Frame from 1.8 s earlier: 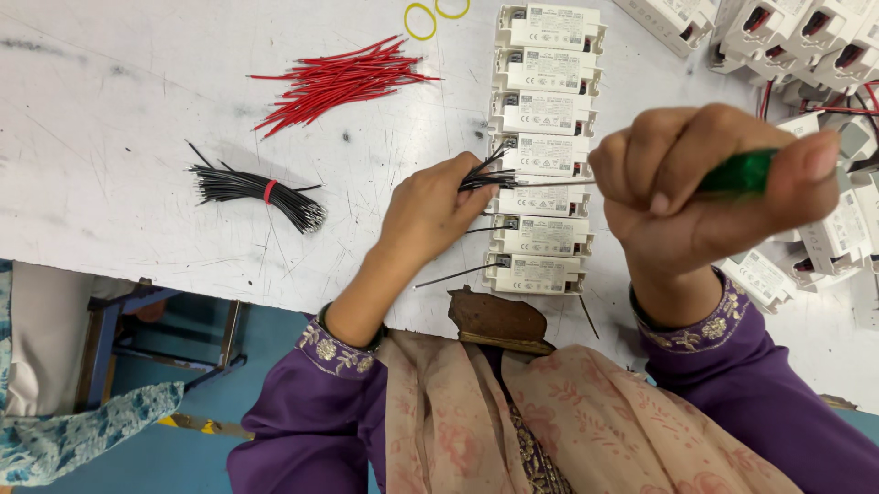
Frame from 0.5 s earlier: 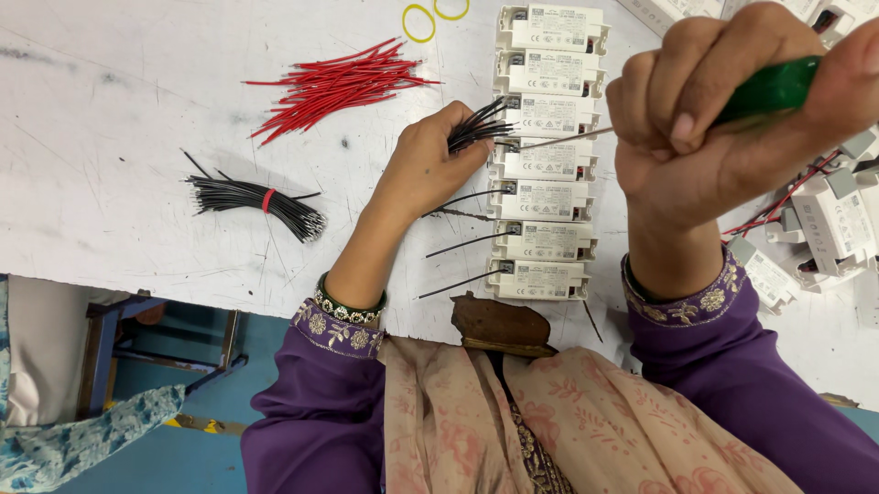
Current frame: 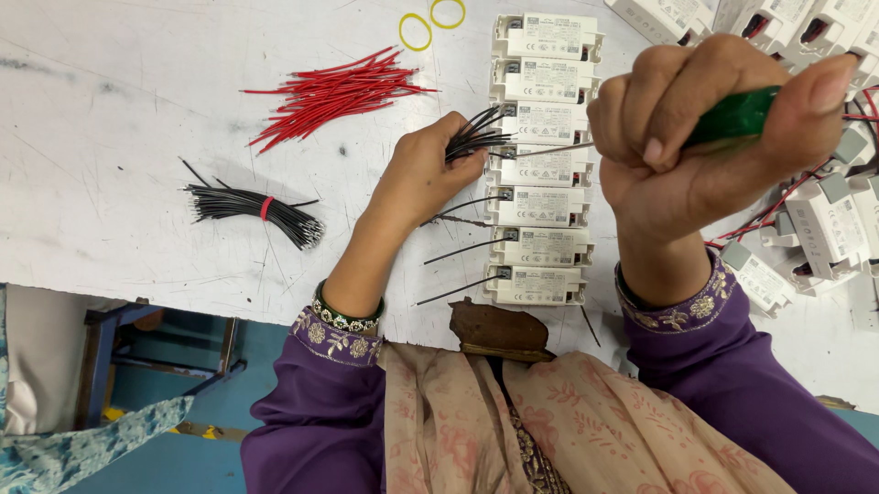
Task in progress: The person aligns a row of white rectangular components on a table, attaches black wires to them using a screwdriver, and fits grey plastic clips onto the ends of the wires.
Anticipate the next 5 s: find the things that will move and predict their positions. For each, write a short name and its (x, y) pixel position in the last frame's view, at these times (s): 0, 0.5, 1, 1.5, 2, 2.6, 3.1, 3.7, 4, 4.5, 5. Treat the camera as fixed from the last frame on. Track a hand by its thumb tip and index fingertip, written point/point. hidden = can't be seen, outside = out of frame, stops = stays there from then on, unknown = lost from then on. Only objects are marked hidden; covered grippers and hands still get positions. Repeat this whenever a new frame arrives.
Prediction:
green-handled screwdriver: (707, 121) (700, 109) (700, 88) (824, 48) (717, 39) (716, 29) (685, 49) (677, 54) (672, 55) (665, 49) (707, 36)
small bunch of black wires: (467, 140) (471, 144) (470, 140) (398, 67) (465, 83) (470, 97) (475, 101) (479, 104) (482, 100) (482, 102) (477, 94)
left hand: (485, 156)/(467, 154) (486, 157)/(468, 152) (482, 149)/(467, 151) (428, 71)/(406, 85) (484, 91)/(469, 93) (485, 108)/(470, 110) (484, 114)/(469, 113) (485, 120)/(467, 119) (486, 119)/(468, 118) (489, 113)/(466, 115) (495, 103)/(480, 116)
right hand: (848, 102)/(671, 151) (832, 77)/(666, 144) (832, 54)/(671, 131) outside/(758, 73) outside/(681, 74) outside/(686, 66) outside/(663, 84) (792, 5)/(652, 99) (777, 9)/(652, 90) outside/(651, 87) outside/(685, 76)

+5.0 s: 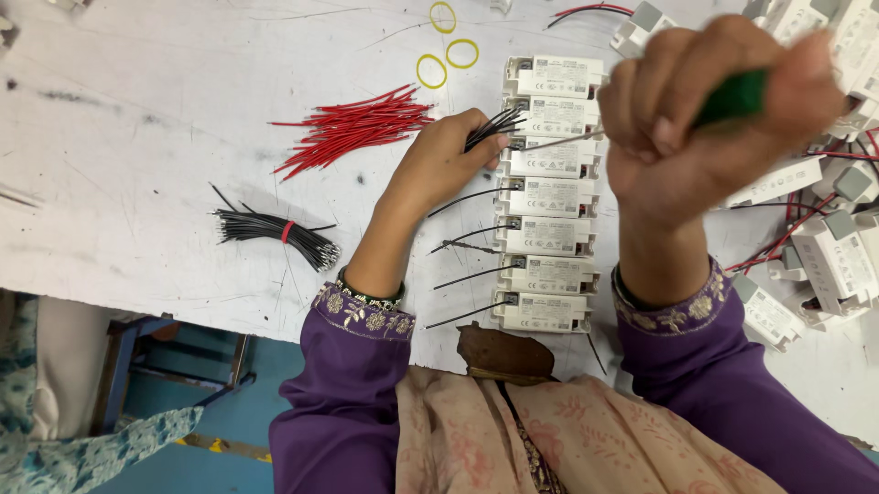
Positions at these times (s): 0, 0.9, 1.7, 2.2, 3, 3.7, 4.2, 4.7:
green-handled screwdriver: (714, 104) (765, 38) (733, 38) (723, 42) (715, 44) (696, 55) (690, 58) (729, 43)
small bunch of black wires: (488, 130) (487, 87) (482, 83) (481, 95) (485, 104) (488, 101) stops
left hand: (505, 140)/(489, 150) (496, 90)/(486, 90) (497, 100)/(484, 94) (491, 109)/(487, 99) (493, 122)/(482, 118) (496, 117)/(479, 116) (501, 118)/(484, 119) (504, 114)/(489, 115)
right hand: (852, 76)/(692, 137) (876, 8)/(722, 62) outside/(697, 66) (830, 5)/(693, 60) outside/(686, 69) (798, 6)/(680, 91) outside/(685, 70) outside/(697, 75)

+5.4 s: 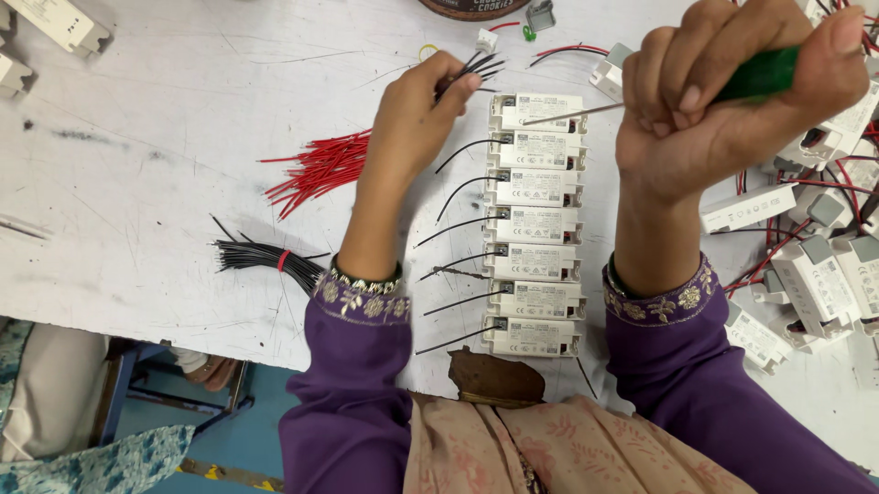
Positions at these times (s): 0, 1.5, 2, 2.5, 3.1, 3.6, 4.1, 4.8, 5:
green-handled screwdriver: (739, 78) (697, 76) (692, 90) (691, 91) (691, 93) (685, 99) (684, 88) outside (845, 299)
small bunch of black wires: (467, 73) (480, 83) (483, 91) (482, 96) (480, 97) (480, 98) (482, 98) outside (393, 6)
left hand: (477, 79)/(463, 88) (490, 95)/(473, 93) (494, 94)/(476, 94) (488, 95)/(472, 96) (490, 96)/(472, 101) (489, 97)/(474, 101) (494, 99)/(474, 104) (410, 24)/(401, 34) (386, 68)/(378, 69)
right hand: (869, 44)/(704, 109) (798, 44)/(681, 93) (788, 61)/(680, 109) (790, 56)/(666, 111) (789, 60)/(668, 113) (785, 68)/(666, 120) (785, 56)/(672, 111) outside outside/(847, 407)

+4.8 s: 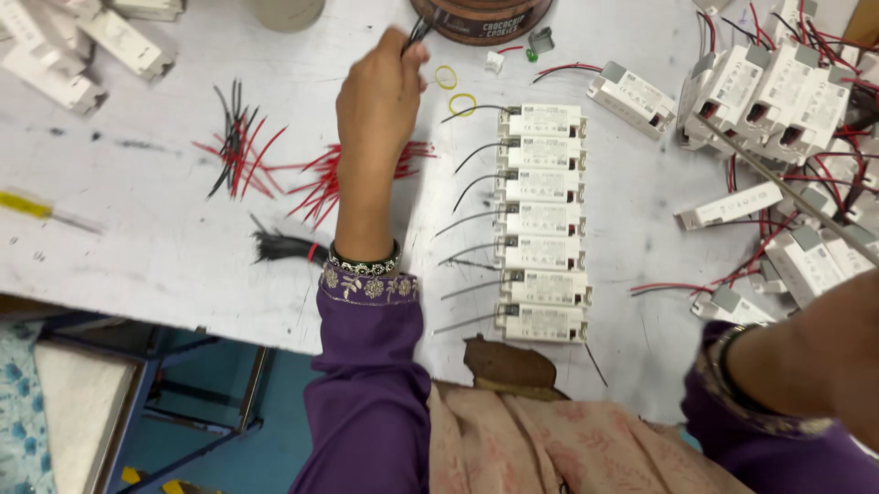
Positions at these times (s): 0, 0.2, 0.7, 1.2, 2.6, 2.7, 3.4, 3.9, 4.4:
green-handled screwdriver: (831, 226) (803, 262) (727, 356) (723, 314) (759, 320) (714, 318) (756, 312) (781, 326) (757, 417)
small bunch of black wires: (418, 33) (411, 42) (306, 99) (321, 53) (332, 60) stops
small bunch of red wires: (332, 170) (332, 170) (332, 170) (332, 170) (342, 135) (354, 133) (366, 75) (315, 119) (515, 212)
loose bunch of mixed red and black wires: (239, 148) (239, 148) (239, 148) (219, 107) (255, 113) stops
left hand: (424, 47)/(417, 57) (405, 73)/(398, 78) (300, 123)/(299, 122) (301, 71)/(276, 56) (340, 128)/(336, 112) (356, 121)/(351, 106) (375, 70)/(381, 62) (291, 27)/(300, 64) (546, 199)/(532, 200)
right hand: outside/(862, 386) outside/(824, 366) (783, 366)/(718, 344) (746, 292)/(710, 317) (782, 305)/(737, 311) (757, 284)/(724, 294) (793, 287)/(770, 308) (824, 297)/(819, 328) (802, 289)/(793, 321)

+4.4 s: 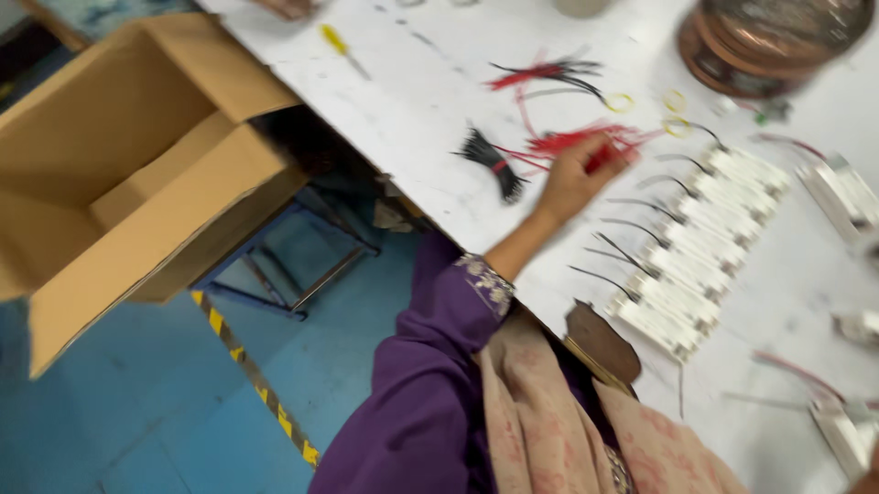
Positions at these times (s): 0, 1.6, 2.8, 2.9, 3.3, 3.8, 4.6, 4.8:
green-handled screwdriver: (824, 409) outside (782, 228) (781, 229) (787, 243) (770, 247) (746, 252) (759, 244)
small bunch of red wires: (608, 151) hidden (574, 209) (575, 209) (571, 214) stops
right hand: outside outside outside/(753, 252) outside/(753, 254) outside/(756, 265) (868, 240)/(737, 270) (840, 242)/(717, 274) (851, 235)/(732, 267)

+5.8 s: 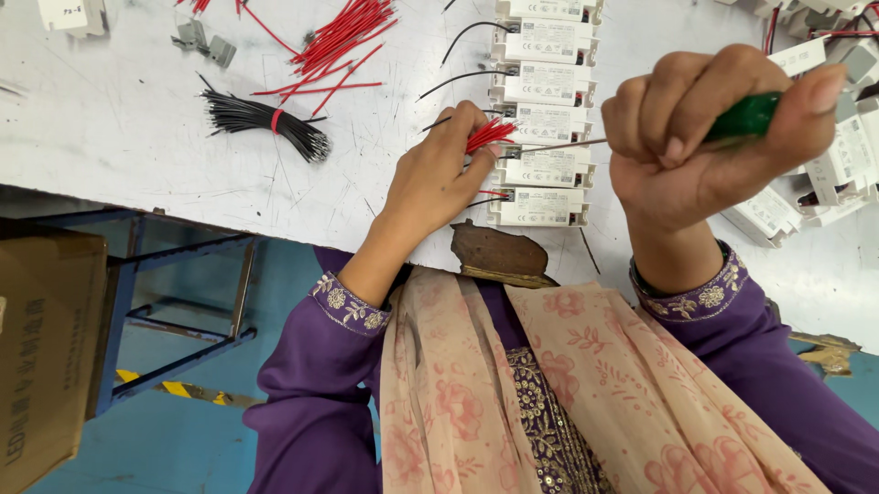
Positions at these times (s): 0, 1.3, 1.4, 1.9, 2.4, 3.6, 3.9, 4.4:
green-handled screwdriver: (722, 121) (706, 123) (706, 123) (714, 117) (700, 125) (728, 123) (733, 131) (712, 151)
small bunch of red wires: (488, 134) (483, 132) (482, 126) (492, 124) (499, 137) (503, 141) (501, 143) (509, 150)
left hand: (492, 146)/(478, 129) (495, 147)/(479, 142) (496, 144)/(483, 137) (502, 138)/(481, 135) (506, 149)/(485, 143) (504, 153)/(486, 142) (504, 154)/(485, 143) (506, 158)/(490, 149)
right hand: (848, 97)/(690, 148) (824, 99)/(674, 151) (828, 97)/(676, 149) (846, 87)/(686, 148) (838, 104)/(686, 154) (860, 92)/(699, 154) (864, 105)/(700, 162) (831, 132)/(675, 177)

